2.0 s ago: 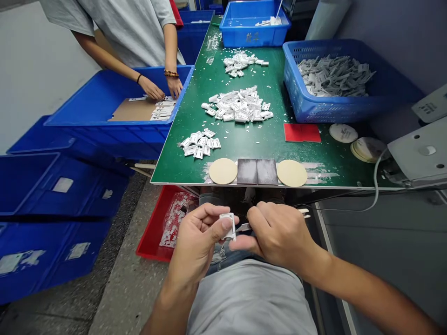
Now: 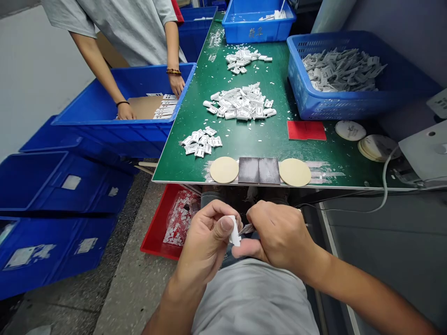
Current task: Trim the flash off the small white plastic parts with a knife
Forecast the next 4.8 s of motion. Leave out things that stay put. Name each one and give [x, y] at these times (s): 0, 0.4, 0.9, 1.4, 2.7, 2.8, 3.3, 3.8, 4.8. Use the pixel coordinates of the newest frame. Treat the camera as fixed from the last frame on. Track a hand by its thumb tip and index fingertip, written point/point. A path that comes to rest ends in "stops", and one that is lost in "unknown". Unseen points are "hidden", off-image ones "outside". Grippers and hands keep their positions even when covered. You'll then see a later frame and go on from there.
small trimming knife: [248, 228] [249, 228] [252, 230] [290, 241] [315, 233] [316, 236] [297, 239] [274, 217] [247, 223]
small white plastic part: [234, 231] [236, 229] [240, 227] [256, 221] [222, 142] stops
small white plastic part: hidden hidden hidden hidden hidden hidden [248, 100] [223, 204] [229, 220]
left hand: [232, 216]/[232, 219] [234, 213]/[233, 218] [237, 211]/[235, 217] [247, 207]/[245, 211] [265, 110]/[259, 104] [263, 108]/[258, 102] [257, 97]/[252, 95] [219, 193]/[220, 189] [232, 207]/[224, 207]
right hand: [236, 255]/[254, 230] [239, 255]/[256, 231] [243, 248]/[258, 232] [261, 250]/[263, 225] [305, 220]/[299, 227] [304, 223]/[298, 230] [281, 226]/[279, 230] [251, 240]/[253, 216] [234, 239]/[258, 226]

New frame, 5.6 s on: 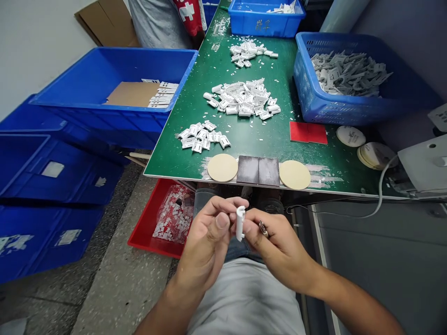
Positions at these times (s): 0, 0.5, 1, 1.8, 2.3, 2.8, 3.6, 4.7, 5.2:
small trimming knife: [263, 229] [252, 235] [250, 229] [264, 246] [334, 239] [341, 229] [267, 224] [256, 221] [255, 224]
small white plastic part: [240, 223] [235, 229] [237, 231] [226, 187] [227, 158] [228, 135] stops
small white plastic part: hidden hidden hidden hidden hidden [312, 126] [246, 214] [242, 216] [242, 214]
left hand: [229, 211]/[231, 210] [229, 213]/[232, 212] [233, 215]/[236, 213] [227, 177]/[226, 172] [250, 120]/[246, 119] [291, 135]/[293, 136] [246, 203]/[239, 194] [246, 208]/[238, 199] [247, 206]/[237, 198]
right hand: [243, 228]/[241, 239] [236, 268]/[251, 232] [234, 254]/[258, 232] [256, 265]/[264, 254] [339, 238]/[324, 237] [357, 204]/[339, 222] [254, 247]/[267, 223] [244, 240]/[267, 226] [246, 236]/[266, 227]

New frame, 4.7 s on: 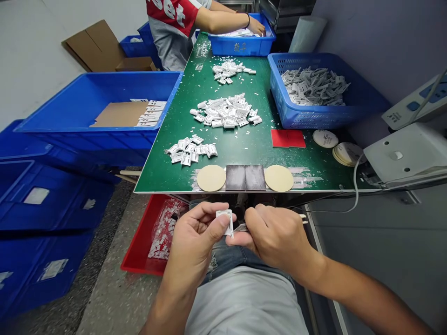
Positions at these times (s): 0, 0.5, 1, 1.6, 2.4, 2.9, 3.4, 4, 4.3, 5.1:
small trimming knife: [242, 226] [242, 229] [254, 229] [240, 229] [260, 238] [325, 237] [317, 237] [262, 236] [249, 230] [231, 228]
small white plastic part: [226, 222] [226, 221] [225, 225] [227, 230] [224, 184] hidden hidden [208, 149] stops
small white plastic part: hidden hidden hidden hidden hidden hidden [257, 98] [215, 212] [214, 220] [215, 228]
left hand: [231, 214]/[225, 207] [232, 213]/[224, 206] [221, 214]/[226, 213] [225, 214]/[230, 216] [227, 178]/[230, 175] [237, 134]/[239, 125] [255, 105]/[256, 103] [207, 203]/[211, 196] [210, 210]/[210, 201] [213, 216]/[215, 211]
right hand: [230, 245]/[254, 230] [232, 241]/[254, 231] [238, 232]/[239, 245] [227, 248]/[248, 231] [252, 243]/[254, 247] [335, 212]/[306, 220] [312, 213]/[306, 222] [246, 243]/[253, 230] [233, 243]/[245, 226] [217, 247]/[242, 229]

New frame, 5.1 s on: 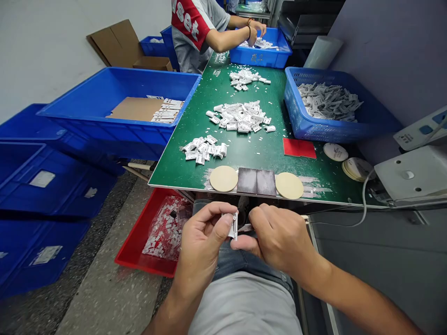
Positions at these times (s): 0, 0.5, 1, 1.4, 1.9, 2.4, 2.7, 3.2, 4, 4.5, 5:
small trimming knife: [247, 227] [246, 228] [247, 231] [263, 226] [252, 233] [254, 231] [253, 232] [271, 246] [311, 232] [281, 229] [247, 226]
small white plastic part: [233, 225] [233, 223] [235, 223] [243, 225] [241, 230] [243, 227] [243, 226] [229, 171] [230, 156] [230, 150] [230, 150]
small white plastic part: [270, 128] [270, 128] [270, 128] [270, 128] [270, 128] [270, 128] [270, 128] [270, 128] [264, 148] [257, 167] [235, 221]
left hand: [231, 213]/[232, 209] [231, 212]/[233, 209] [233, 212]/[233, 209] [241, 217]/[246, 208] [239, 216]/[242, 215] [240, 214]/[242, 214] [239, 211]/[242, 211] [245, 166]/[246, 165] [281, 135]/[277, 130] [262, 156]/[261, 150] [238, 213]/[232, 210]
right hand: [235, 243]/[256, 230] [237, 244]/[258, 232] [240, 244]/[258, 237] [247, 227]/[246, 243] [241, 254]/[256, 233] [245, 249]/[258, 234] [245, 246]/[260, 237] [263, 267]/[266, 253] [314, 214]/[294, 208] unknown

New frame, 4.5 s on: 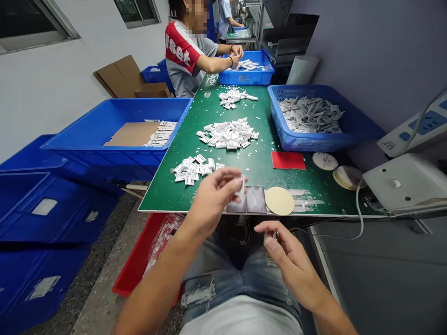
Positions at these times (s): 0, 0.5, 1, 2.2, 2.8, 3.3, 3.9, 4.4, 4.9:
small trimming knife: [268, 252] [231, 251] [231, 251] [244, 258] [235, 256] [235, 257] [255, 274] [291, 274] [323, 274]
small white plastic part: [242, 186] [216, 247] [214, 250] [216, 246] [221, 259] [222, 256] [223, 220] [222, 182] [221, 161]
left hand: [243, 176]/[244, 169] [220, 238]/[215, 235] [219, 242]/[214, 238] [213, 237]/[219, 232] [220, 244]/[227, 244] [220, 242]/[227, 243] [224, 212]/[230, 207] [219, 158]/[218, 150] [223, 136]/[222, 130]

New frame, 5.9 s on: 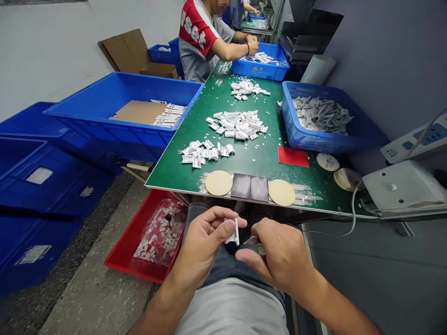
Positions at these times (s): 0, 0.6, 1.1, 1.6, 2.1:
small trimming knife: [252, 241] [246, 238] [247, 242] [241, 243] [238, 237]
small white plastic part: [233, 231] [232, 235] [232, 230] [228, 237] [227, 239]
left hand: [236, 220]/[235, 214] [235, 225]/[237, 220] [236, 221]/[234, 219] [226, 221]/[232, 225] [230, 223]/[235, 227]
right hand: [241, 256]/[253, 241] [234, 255]/[254, 243] [236, 254]/[249, 251] [226, 268]/[238, 245] [225, 257]/[243, 239]

